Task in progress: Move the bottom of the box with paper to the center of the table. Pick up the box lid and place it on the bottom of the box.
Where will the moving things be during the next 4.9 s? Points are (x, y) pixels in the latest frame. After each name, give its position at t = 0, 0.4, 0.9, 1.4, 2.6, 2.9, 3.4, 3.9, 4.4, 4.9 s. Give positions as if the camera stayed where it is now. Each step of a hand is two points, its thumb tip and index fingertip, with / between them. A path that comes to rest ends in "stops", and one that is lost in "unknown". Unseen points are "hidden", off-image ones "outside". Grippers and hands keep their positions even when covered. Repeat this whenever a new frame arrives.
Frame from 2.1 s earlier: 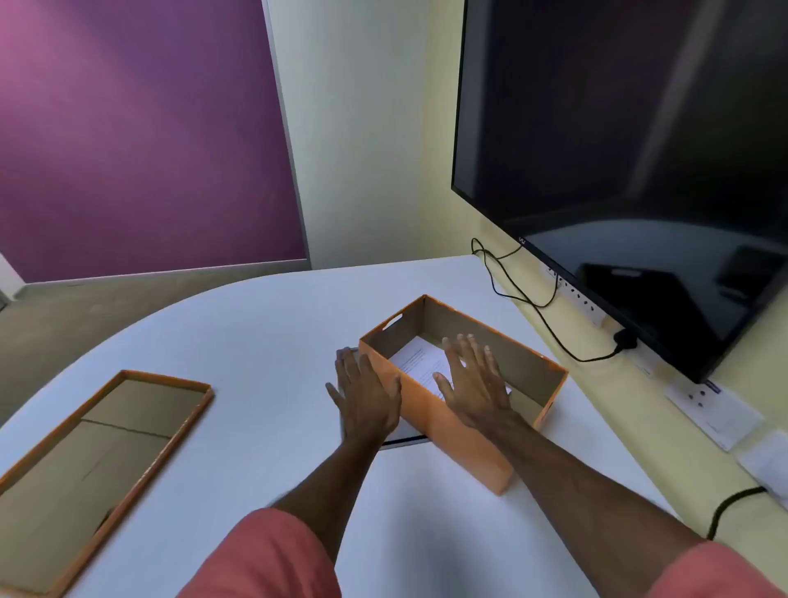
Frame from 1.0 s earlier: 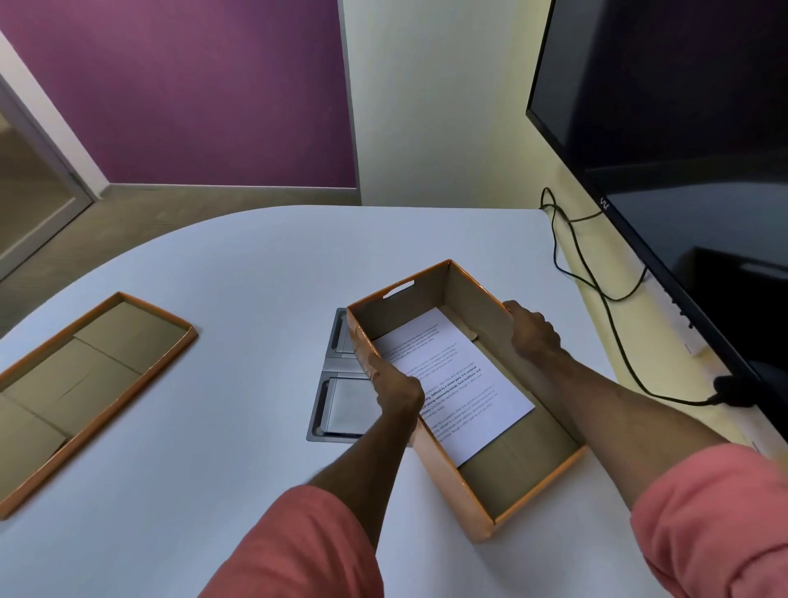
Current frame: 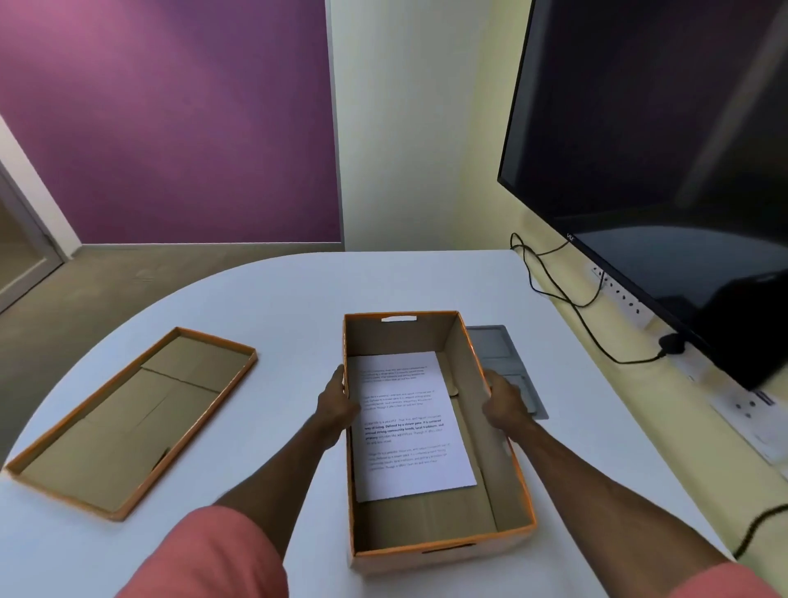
orange box bottom with paper: (425, 432) (415, 487) (411, 506) (406, 504) (414, 464) stops
orange box lid: (142, 413) (142, 413) (142, 413) (142, 413) (142, 413) (142, 413) (155, 419) (165, 396) (220, 337) (339, 339)
left hand: (365, 404)/(350, 368) (335, 462)/(315, 416) (332, 498)/(326, 458) (335, 485)/(308, 445) (119, 397)/(106, 369) (116, 391)/(103, 369) (118, 403)/(105, 378) (94, 380)/(99, 371) (141, 329)/(149, 319) (254, 323)/(260, 310)
right hand: (492, 410)/(482, 375) (481, 469)/(480, 424) (482, 498)/(484, 447) (455, 472)/(472, 435) (164, 392)/(194, 362) (162, 400)/(194, 377) (190, 413)/(230, 387) (221, 387)/(238, 361) (296, 326)/(299, 307) (417, 347)/(421, 314)

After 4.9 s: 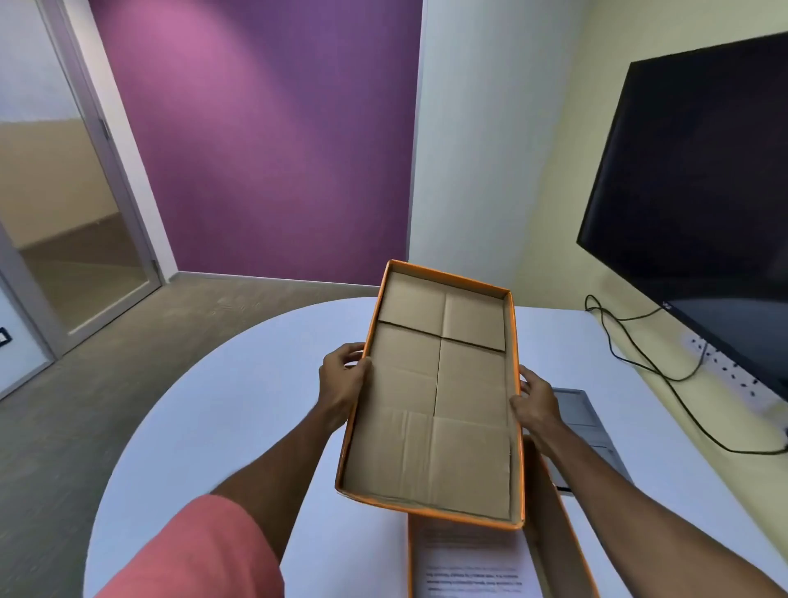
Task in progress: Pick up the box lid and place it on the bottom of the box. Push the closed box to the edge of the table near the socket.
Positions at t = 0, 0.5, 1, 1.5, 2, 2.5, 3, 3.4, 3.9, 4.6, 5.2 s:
orange box lid: (437, 385) (469, 402) (513, 394) (488, 398) (489, 436) (497, 520) (500, 543) (503, 561) (506, 579) (505, 586) (507, 590)
left hand: (365, 360)/(369, 348) (455, 350)/(426, 334) (458, 335)/(445, 342) (403, 364)/(403, 379) (416, 396)/(394, 394) (418, 469)/(405, 478) (423, 489)/(408, 494) (424, 512)/(411, 513) (435, 551)/(406, 548) (445, 583)/(407, 581) (448, 563)/(397, 530)
right hand: (514, 402)/(517, 369) (494, 340)/(490, 345) (523, 324)/(516, 329) (564, 324)/(549, 337) (549, 393)/(558, 395) (549, 476)/(555, 469) (552, 494)/(561, 486) (560, 516)/(565, 503) (567, 557)/(586, 556) (562, 591)/(594, 570) (547, 563)/(586, 526)

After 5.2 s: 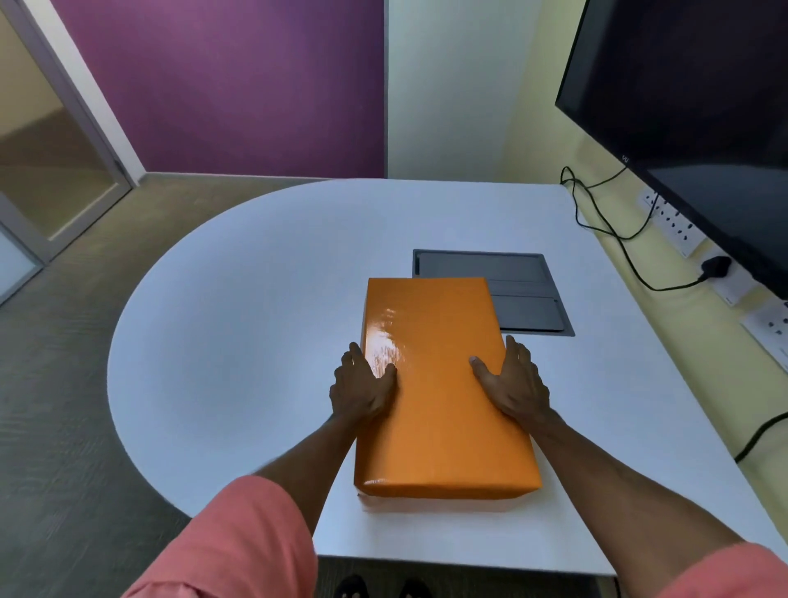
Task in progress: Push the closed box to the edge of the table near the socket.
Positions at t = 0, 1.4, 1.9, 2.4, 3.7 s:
orange box bottom with paper: (440, 504) (439, 505) (436, 490) (541, 491) (709, 569)
orange box lid: (438, 380) (437, 384) (446, 367) (552, 365) (708, 428)
left hand: (393, 365)/(354, 350) (398, 357)/(365, 330) (410, 331)/(383, 306) (515, 330)/(473, 303) (673, 396)/(609, 364)
right hand: (471, 360)/(509, 338) (462, 364)/(507, 342) (475, 356)/(515, 332) (585, 354)/(623, 332) (747, 416)/(765, 381)

